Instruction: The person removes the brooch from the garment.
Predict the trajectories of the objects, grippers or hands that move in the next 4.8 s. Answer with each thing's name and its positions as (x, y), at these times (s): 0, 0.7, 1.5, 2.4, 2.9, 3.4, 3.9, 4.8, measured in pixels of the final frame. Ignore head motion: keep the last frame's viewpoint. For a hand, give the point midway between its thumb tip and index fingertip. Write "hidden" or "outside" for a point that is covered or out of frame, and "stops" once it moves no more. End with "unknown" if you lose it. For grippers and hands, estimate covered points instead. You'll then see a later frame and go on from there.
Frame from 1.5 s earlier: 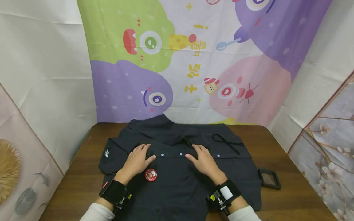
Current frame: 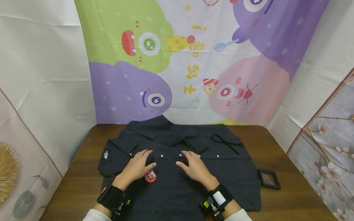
left hand: (153, 155) (153, 161) (152, 163) (151, 166) (150, 169) (149, 171) (149, 174) (148, 176)
right hand: (177, 154) (169, 158) (162, 162) (155, 167) (153, 169) (150, 171) (149, 174) (150, 175)

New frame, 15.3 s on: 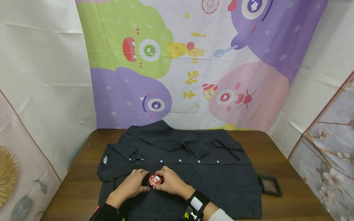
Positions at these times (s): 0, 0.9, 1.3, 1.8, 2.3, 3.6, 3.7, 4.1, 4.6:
round red brooch: (155, 180) (156, 180) (157, 179) (158, 178) (158, 177) (160, 175) stops
left hand: (149, 178) (153, 176) (154, 176) (155, 175) (155, 174) (157, 173) stops
right hand: (153, 178) (155, 177) (156, 177) (156, 175) (157, 175) (159, 172) stops

